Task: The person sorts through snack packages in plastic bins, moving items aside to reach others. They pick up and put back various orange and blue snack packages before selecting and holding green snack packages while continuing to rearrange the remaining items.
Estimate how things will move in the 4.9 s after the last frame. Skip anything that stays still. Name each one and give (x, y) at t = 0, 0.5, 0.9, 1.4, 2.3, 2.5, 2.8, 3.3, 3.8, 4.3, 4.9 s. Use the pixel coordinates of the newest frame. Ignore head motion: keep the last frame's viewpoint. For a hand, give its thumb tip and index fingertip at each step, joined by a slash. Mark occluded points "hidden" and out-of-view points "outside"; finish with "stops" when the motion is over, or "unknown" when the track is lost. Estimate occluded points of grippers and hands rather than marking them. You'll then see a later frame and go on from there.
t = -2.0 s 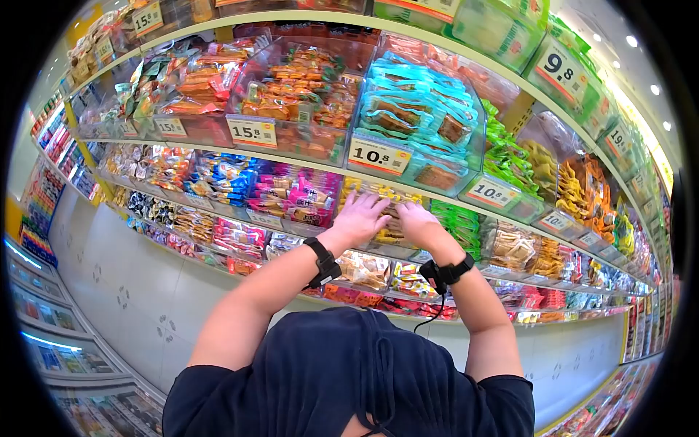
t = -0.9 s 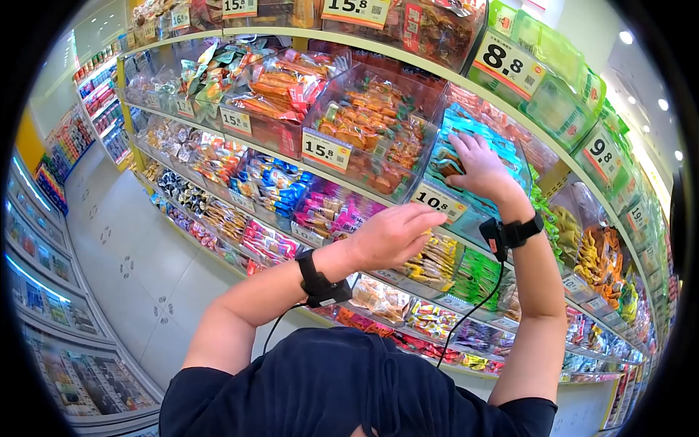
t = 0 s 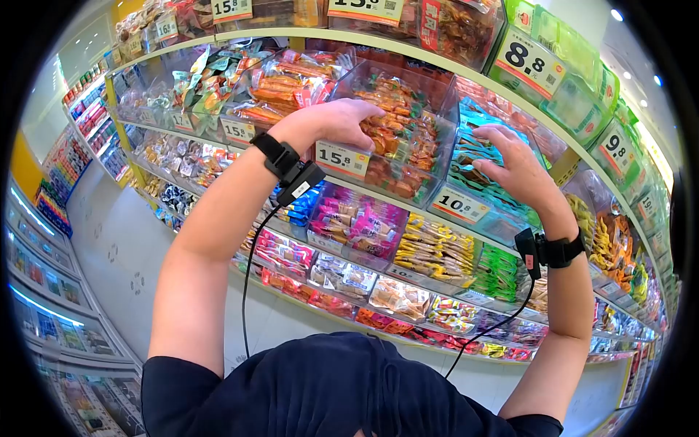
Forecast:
orange snack packet: hidden hidden hidden hidden hidden (375, 118) (372, 115) (389, 120) (380, 124) (381, 126) (388, 128)
left hand: (370, 146)/(381, 112) (372, 140)/(379, 120) (370, 133)/(373, 118) (366, 119)/(366, 114) (356, 135)/(357, 122) (360, 147)/(361, 132) (358, 146)/(357, 137) (356, 141)/(358, 132) (355, 116)/(361, 112) (365, 128)/(372, 119) (356, 114)/(371, 118)
right hand: (480, 164)/(478, 135) (425, 149)/(423, 130) (398, 138)/(394, 121) (421, 141)/(425, 136) (430, 162)/(427, 158) (421, 142)/(418, 139) (390, 130)/(395, 127) (434, 126)/(430, 122) (416, 140)/(414, 134) (418, 142)/(420, 135) (419, 143)/(412, 137)

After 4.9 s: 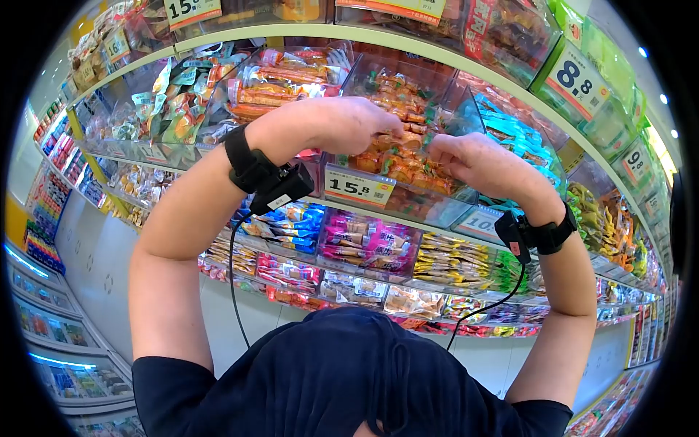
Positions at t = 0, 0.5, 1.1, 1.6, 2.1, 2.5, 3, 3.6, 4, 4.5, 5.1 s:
orange snack packet: hidden (398, 123) (397, 124) (413, 127) (424, 143) (418, 142) (416, 140) (412, 137) (412, 143) (412, 141) (425, 147)
left hand: (371, 133)/(387, 134) (401, 158)/(406, 142) (400, 161)/(400, 143) (402, 160)/(399, 143) (402, 147)/(394, 139) (394, 115)/(394, 108) (376, 130)/(389, 121) (364, 128)/(377, 120) (362, 106)/(379, 107) (360, 127)/(381, 122) (398, 144)/(395, 134)
right hand: (449, 166)/(440, 158) (425, 136)/(422, 132) (418, 134)/(419, 125) (437, 132)/(424, 125) (468, 146)/(449, 140) (461, 147)/(446, 143) (458, 149)/(440, 142) (458, 154)/(439, 143) (461, 147)/(439, 138) (461, 148)/(436, 140) (430, 134)/(424, 121)

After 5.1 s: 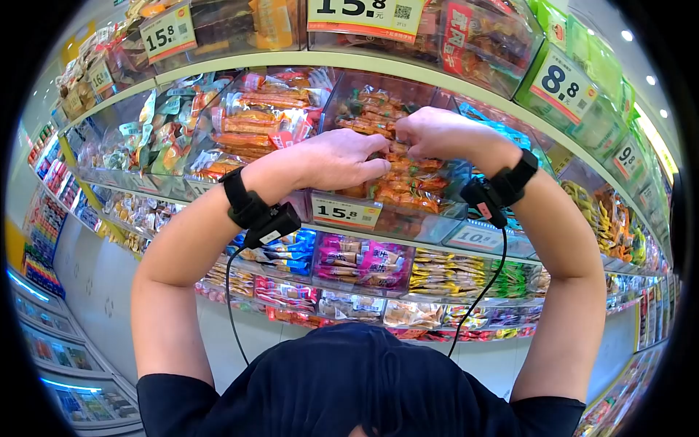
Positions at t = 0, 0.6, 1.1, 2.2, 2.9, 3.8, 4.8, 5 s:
orange snack packet: (377, 127) (379, 130) (395, 134) (403, 137) (402, 143) (409, 150) stops
orange snack packet: hidden hidden hidden hidden hidden (383, 129) (405, 141) (402, 142)
left hand: (382, 167)/(379, 154) (383, 168)/(379, 157) (384, 161)/(379, 151) (362, 128)/(360, 121) (354, 137)/(369, 132) (386, 168)/(391, 144) (374, 161)/(370, 140) (370, 158)/(370, 138)
right hand: (415, 151)/(409, 138) (414, 156)/(406, 143) (431, 136)/(415, 134) (447, 148)/(441, 144) (444, 147)/(433, 141) (408, 129)/(408, 128) (393, 127)/(392, 129) (429, 147)/(417, 131)

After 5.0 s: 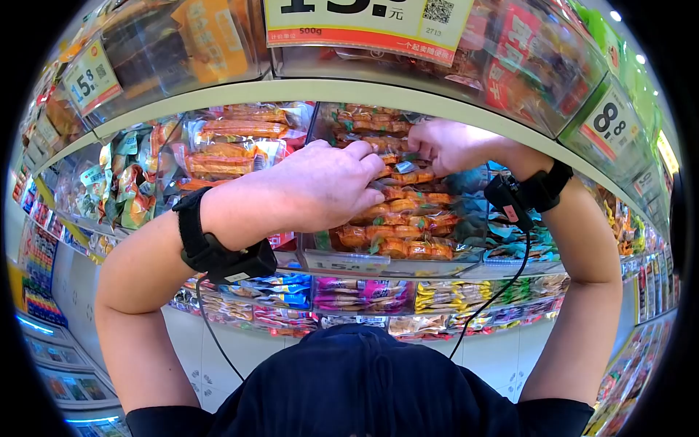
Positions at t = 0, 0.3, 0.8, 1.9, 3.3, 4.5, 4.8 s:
orange snack packet: hidden (391, 144) (391, 144) (425, 130) (409, 171) stops
left hand: (370, 200)/(368, 170) (367, 194)/(375, 165) (396, 200)/(394, 168) (394, 174)/(377, 164) (389, 174)/(383, 138) (391, 208)/(391, 163) (395, 207)/(387, 168)
right hand: (437, 170)/(421, 149) (443, 185)/(425, 157) (424, 173)/(437, 168) (459, 141)/(441, 119) (441, 187)/(431, 166) (368, 112)/(363, 105) (381, 129)/(370, 122)

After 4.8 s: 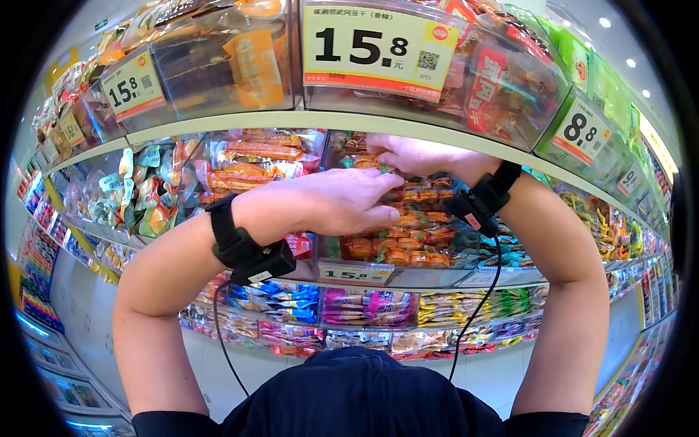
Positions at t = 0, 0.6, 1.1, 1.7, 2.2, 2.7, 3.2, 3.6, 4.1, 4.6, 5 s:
orange snack packet: (369, 160) hidden hidden hidden (409, 158) (385, 159) (367, 165) (379, 172) stops
left hand: (398, 219)/(391, 188) (387, 218)/(373, 169) (385, 222)/(373, 170) (390, 215)/(376, 164) (399, 224)/(385, 164) (362, 188)/(364, 145) (329, 205)/(334, 167) (333, 203)/(341, 168) (336, 208)/(346, 169) (335, 213)/(343, 174) (331, 224)/(343, 186)

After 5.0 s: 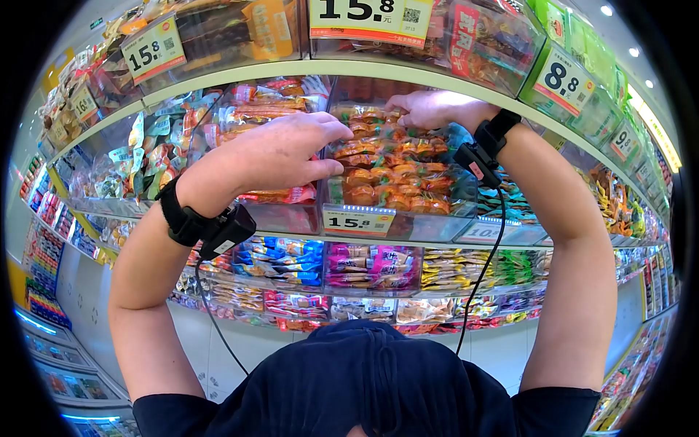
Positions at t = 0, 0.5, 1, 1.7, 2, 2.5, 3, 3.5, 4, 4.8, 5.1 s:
blue snack packet: hidden hidden hidden hidden hidden (538, 192) (538, 192) (530, 181) (535, 183) (539, 214) (539, 216)
right hand: (401, 127)/(392, 111) (401, 117)/(395, 100) (422, 203)/(409, 162) (463, 231)/(477, 200) (529, 240)/(536, 237) (535, 249)/(540, 247) (548, 247)/(554, 244) (538, 188)/(536, 162) (539, 180)/(541, 163) (554, 206)/(556, 201) (554, 211)/(557, 205)

